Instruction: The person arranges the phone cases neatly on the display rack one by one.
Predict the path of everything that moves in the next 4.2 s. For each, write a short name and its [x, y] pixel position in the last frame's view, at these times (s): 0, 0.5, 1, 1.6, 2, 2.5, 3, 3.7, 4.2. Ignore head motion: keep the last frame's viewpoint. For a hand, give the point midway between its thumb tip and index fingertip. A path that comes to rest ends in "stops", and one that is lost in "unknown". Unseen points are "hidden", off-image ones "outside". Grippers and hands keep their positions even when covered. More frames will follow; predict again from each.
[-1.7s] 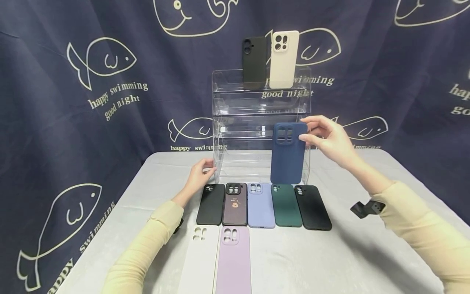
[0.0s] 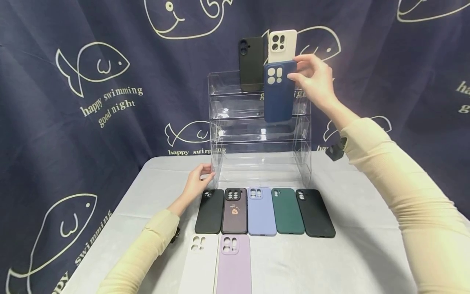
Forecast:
dark blue phone case: [280, 91] [277, 80] [277, 82] [279, 86] stops
right hand: [297, 65] [294, 54] [293, 57] [297, 62] [297, 69] [293, 80] [297, 96] [283, 133] [275, 159]

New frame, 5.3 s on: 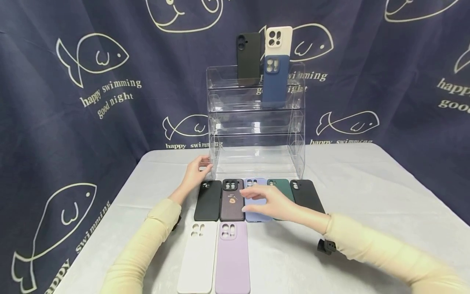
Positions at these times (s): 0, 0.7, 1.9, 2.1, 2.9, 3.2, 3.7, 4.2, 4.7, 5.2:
lilac phone case: [232, 256] [232, 256] [234, 260] [234, 264] [235, 263] [236, 257] [238, 244] [241, 224] [243, 207] [247, 183]
right hand: [246, 203] [241, 225] [247, 239] [250, 241] [252, 246] [253, 237] [250, 218] [250, 198] [254, 181] [259, 157]

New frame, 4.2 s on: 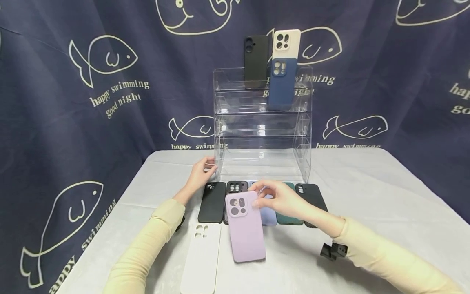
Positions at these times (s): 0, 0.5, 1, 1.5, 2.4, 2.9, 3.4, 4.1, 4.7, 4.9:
lilac phone case: [245, 226] [248, 210] [252, 186] [255, 162] [254, 122] [255, 99] [254, 84] [252, 83] [249, 87] [250, 87]
right hand: [255, 200] [260, 183] [265, 159] [270, 137] [271, 97] [272, 74] [271, 60] [266, 60] [266, 64] [268, 65]

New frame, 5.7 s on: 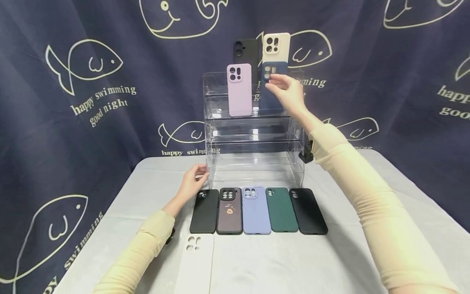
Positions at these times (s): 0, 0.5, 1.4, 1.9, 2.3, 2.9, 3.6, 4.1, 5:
left hand: [212, 171] [213, 171] [212, 171] [212, 171] [212, 170] [212, 170] [204, 181] [197, 201] [194, 233]
right hand: [273, 79] [290, 97] [307, 135] [312, 150] [309, 157] [306, 161] stops

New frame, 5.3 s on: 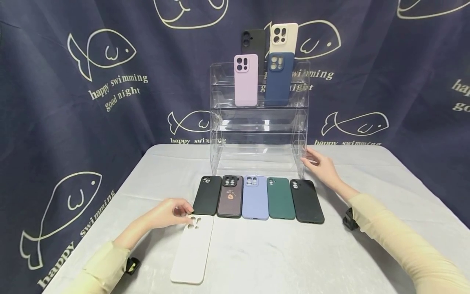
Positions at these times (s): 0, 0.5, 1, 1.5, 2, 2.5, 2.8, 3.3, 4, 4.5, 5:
white phone case: [192, 248] [192, 250] [192, 250] [192, 251] [199, 239] [208, 229] [215, 219] [229, 195] [250, 167] [258, 151] [264, 132]
left hand: [196, 219] [194, 224] [195, 225] [194, 224] [206, 211] [216, 200] [219, 191] [229, 170] [246, 144] [254, 128] [259, 110]

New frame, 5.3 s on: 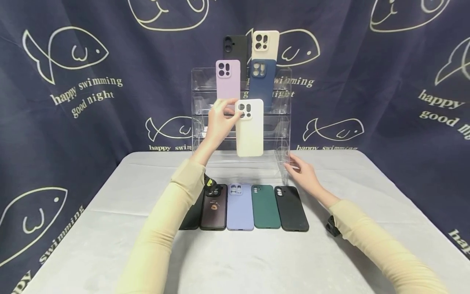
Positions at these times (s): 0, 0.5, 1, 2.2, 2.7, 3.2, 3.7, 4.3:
white phone case: [250, 127] [250, 114] [255, 107] [260, 111] stops
left hand: [244, 105] [244, 92] [250, 84] [255, 94] [251, 102] [244, 111] [228, 121] [210, 136]

